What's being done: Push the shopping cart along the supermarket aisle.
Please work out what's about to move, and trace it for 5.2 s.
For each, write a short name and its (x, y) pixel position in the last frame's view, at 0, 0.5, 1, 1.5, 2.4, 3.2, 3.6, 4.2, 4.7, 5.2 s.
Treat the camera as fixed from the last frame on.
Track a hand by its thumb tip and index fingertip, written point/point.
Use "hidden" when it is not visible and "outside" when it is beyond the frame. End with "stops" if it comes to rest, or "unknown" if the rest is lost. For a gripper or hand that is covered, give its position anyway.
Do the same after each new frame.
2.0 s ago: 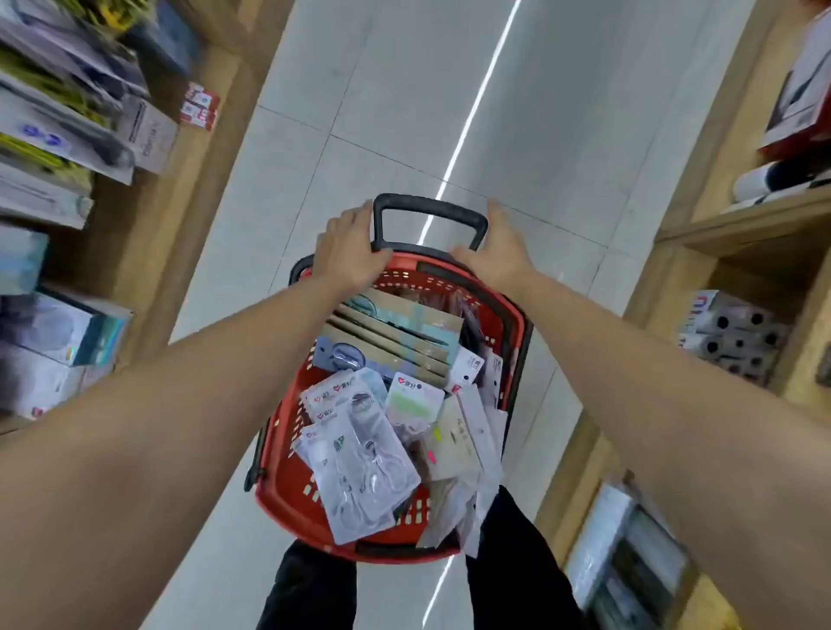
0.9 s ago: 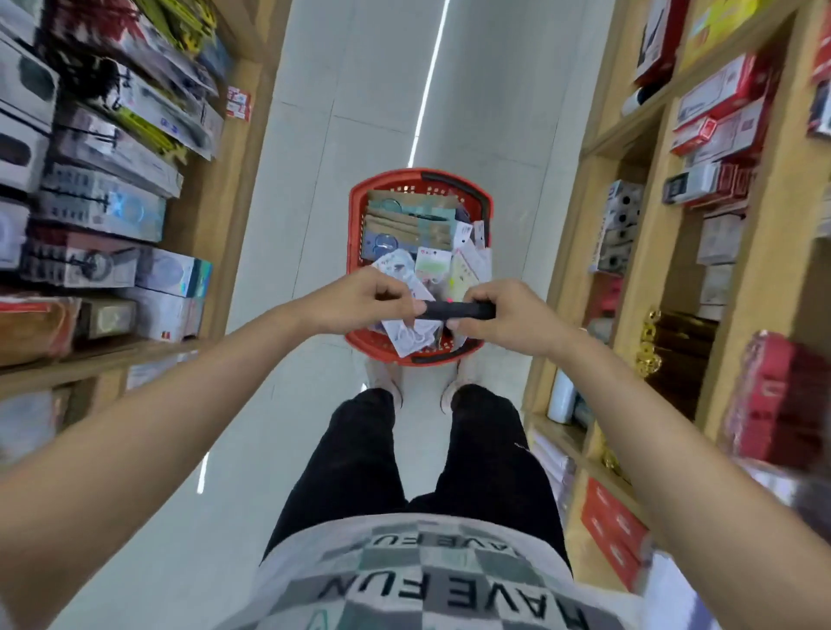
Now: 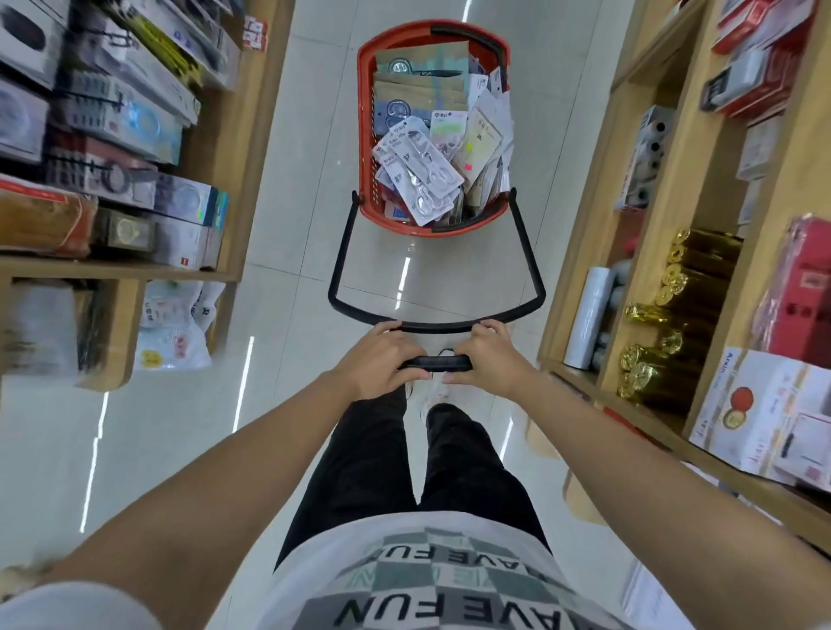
red wheeled shopping basket: (434, 130) outside outside outside outside outside outside outside outside outside
left hand: (429, 371)/(418, 364) (376, 198)/(376, 192) outside outside outside outside outside outside outside outside
right hand: (440, 381)/(465, 369) (406, 205)/(413, 208) (407, 1)/(408, 9) outside outside outside outside outside outside outside

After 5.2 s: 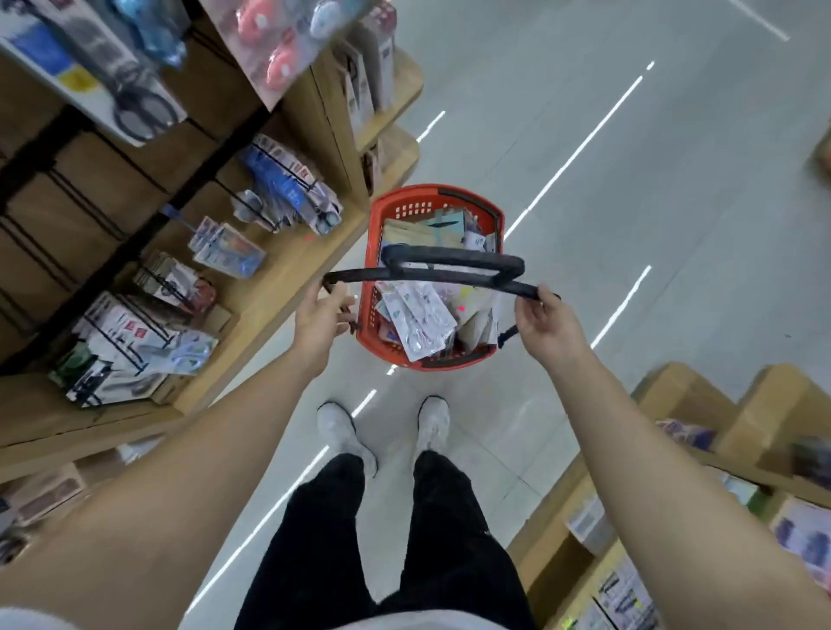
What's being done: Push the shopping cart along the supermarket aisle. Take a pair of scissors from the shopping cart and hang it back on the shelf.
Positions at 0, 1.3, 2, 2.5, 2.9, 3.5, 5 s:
red wheeled shopping basket: (430, 277) (435, 277) (467, 305) (436, 304) (416, 305) (395, 299) (395, 299)
white scissors pack: (428, 309) (428, 309) (428, 309) (428, 309) (428, 309) (420, 329) (380, 376)
white scissors pack: (408, 322) (408, 322) (408, 322) (408, 322) (408, 322) (408, 322) (469, 320)
left hand: (340, 282)/(343, 284) (377, 334)/(374, 326) (408, 319)/(399, 316) (378, 333)/(372, 329) (365, 349)/(359, 348) (354, 356)/(333, 351) (364, 364)/(363, 356)
right hand: (536, 287)/(532, 289) (462, 375)/(466, 361) (492, 377)/(529, 375) (474, 368)/(514, 364) (464, 356)/(503, 346) (421, 343)/(423, 310) (453, 336)/(467, 318)

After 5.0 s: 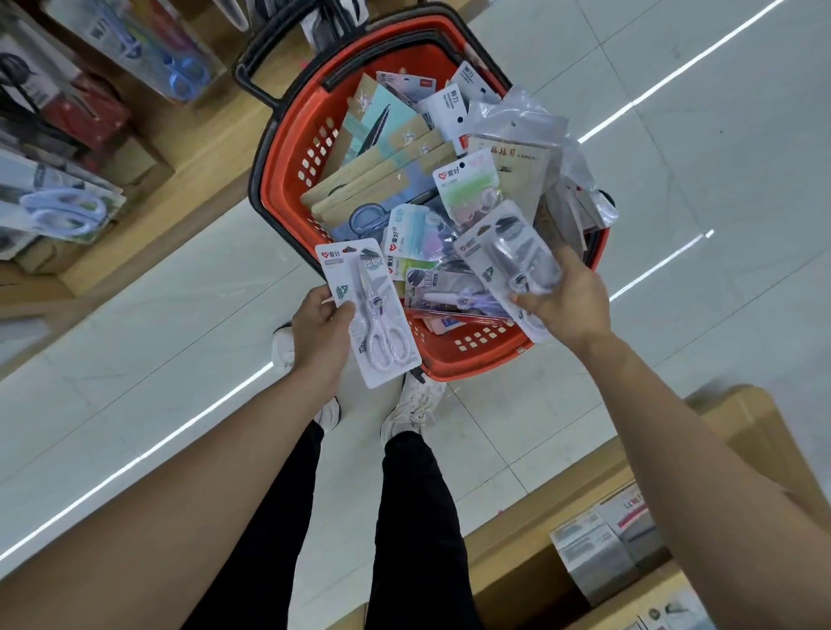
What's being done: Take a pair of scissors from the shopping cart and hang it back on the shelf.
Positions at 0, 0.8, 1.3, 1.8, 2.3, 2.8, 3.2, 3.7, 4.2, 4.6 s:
white scissors pack: (369, 312) (329, 335) (334, 365) (541, 336) (575, 371) (594, 376) (417, 352) outside (91, 114) (120, 63)
white scissors pack: (515, 266) (507, 264) (450, 299) (598, 322) (603, 357) (617, 364) (505, 326) (243, 195) (208, 77) (224, 52)
purple scissors pack: (454, 296) (454, 296) (454, 296) (454, 296) (481, 303) (475, 304) (331, 268) outside (85, 171) (63, 112)
left hand: (348, 307)/(348, 292) (328, 316)/(328, 300) (378, 326)/(381, 303) (450, 336)/(451, 293) (449, 295)/(443, 289) (436, 293)/(437, 285) (307, 258)/(300, 265) (36, 212)/(65, 227) (14, 157)/(102, 136) (102, 137)/(62, 92)
right hand: (510, 296)/(543, 271) (494, 294)/(525, 274) (437, 327)/(440, 311) (567, 334)/(593, 321) (575, 361)/(599, 356) (587, 366)/(615, 364) (484, 333)/(494, 318) (219, 211)/(239, 203) (197, 82)/(197, 60) (195, 44)/(202, 36)

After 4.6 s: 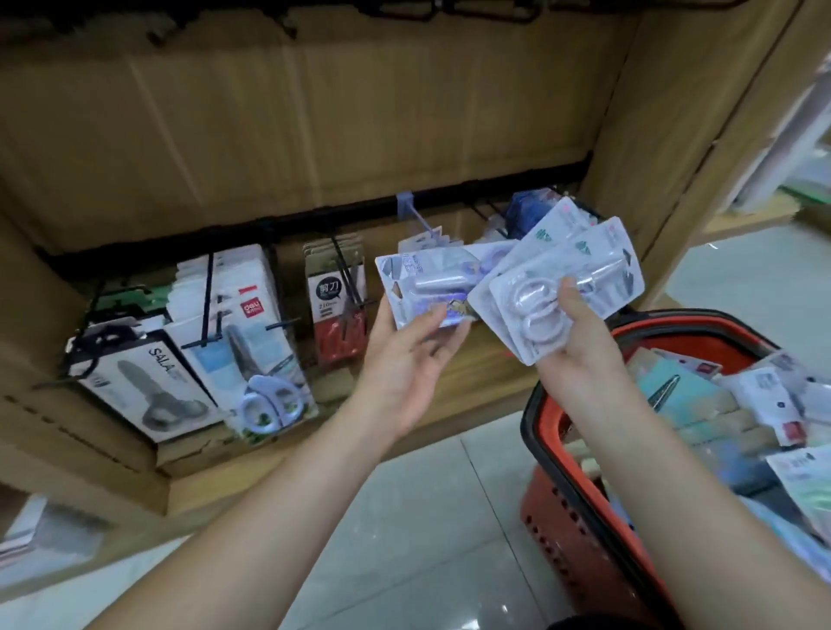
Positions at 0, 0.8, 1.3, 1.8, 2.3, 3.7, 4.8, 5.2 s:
white scissors pack: (526, 257) (625, 167) (705, 127) (693, 124) (670, 101) (635, 94) (635, 54) (635, 54)
white scissors pack: (565, 288) (682, 193) (756, 159) (758, 149) (732, 127) (674, 115) (644, 62) (644, 62)
purple scissors pack: (441, 283) (522, 174) (626, 135) (639, 142) (608, 143) (593, 167) (625, 119) (590, 114)
left hand: (456, 312)/(433, 278) (503, 134)/(518, 130) (624, 84)/(626, 101) (630, 95)/(661, 86) (602, 95)/(626, 82) (576, 115)/(586, 105) (610, 55)/(616, 49) (561, 123)/(556, 127)
right hand: (558, 273)/(530, 283) (697, 174)/(680, 165) (785, 130)/(780, 117) (786, 130)/(776, 124) (757, 105)/(750, 93) (692, 140)/(688, 149) (649, 84)/(634, 95) (609, 111)/(593, 150)

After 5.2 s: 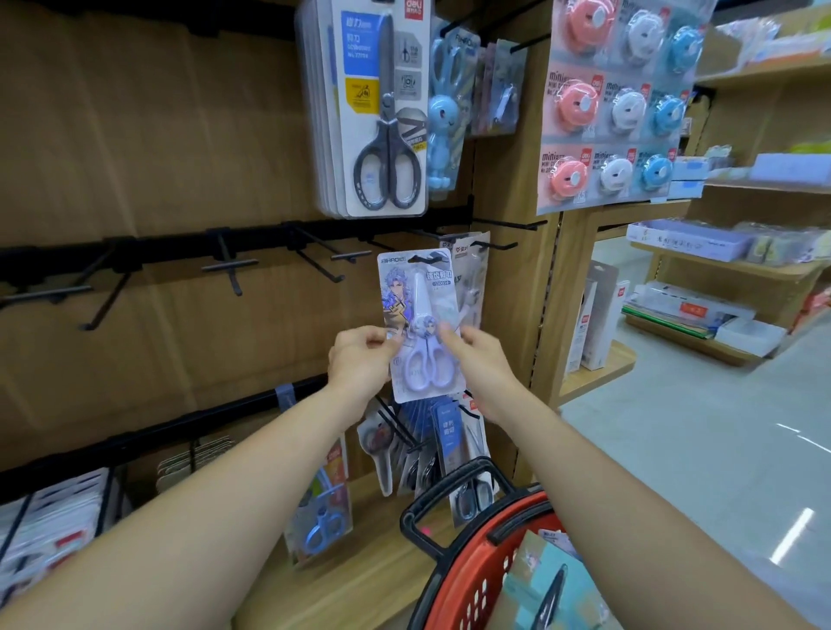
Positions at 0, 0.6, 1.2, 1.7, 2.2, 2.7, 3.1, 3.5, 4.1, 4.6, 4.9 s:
purple scissors pack: (422, 325) (396, 297) (368, 289) stops
left hand: (400, 333)/(396, 336) (376, 324)/(343, 264) (363, 354)/(348, 271) (465, 581)/(483, 551) outside outside outside outside outside outside outside
right hand: (435, 323)/(436, 348) (423, 328)/(424, 333) (409, 344)/(424, 327) (538, 555)/(533, 545) outside outside outside outside outside outside outside

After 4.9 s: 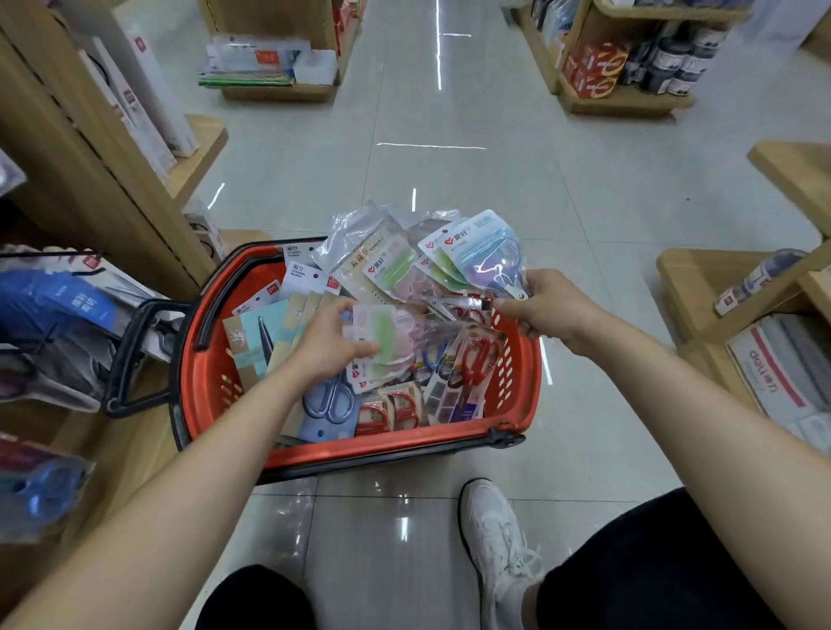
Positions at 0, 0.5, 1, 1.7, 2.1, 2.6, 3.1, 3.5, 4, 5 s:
bunch of blue and green scissors packs: (480, 255) (439, 246) (485, 214) (537, 216) (525, 208) (342, 232) (26, 309) outside outside outside
bunch of green-pink scissors packs: (387, 344) (384, 314) (420, 242) (478, 236) (460, 206) (280, 237) outside outside outside outside
green-pink scissors pack: (399, 270) hidden hidden (399, 272) (388, 244) (257, 267) outside outside outside outside
left hand: (376, 353)/(365, 320) (373, 306)/(380, 290) (368, 250)/(377, 255) (399, 281)/(388, 275) (376, 247)/(383, 243) (308, 285)/(254, 262) outside outside outside outside
right hand: (497, 302)/(498, 300) (451, 301)/(442, 294) (485, 266)/(484, 257) (526, 259)/(530, 247) (495, 254)/(492, 248) (332, 295)/(333, 277) (67, 391)/(47, 375) outside outside outside

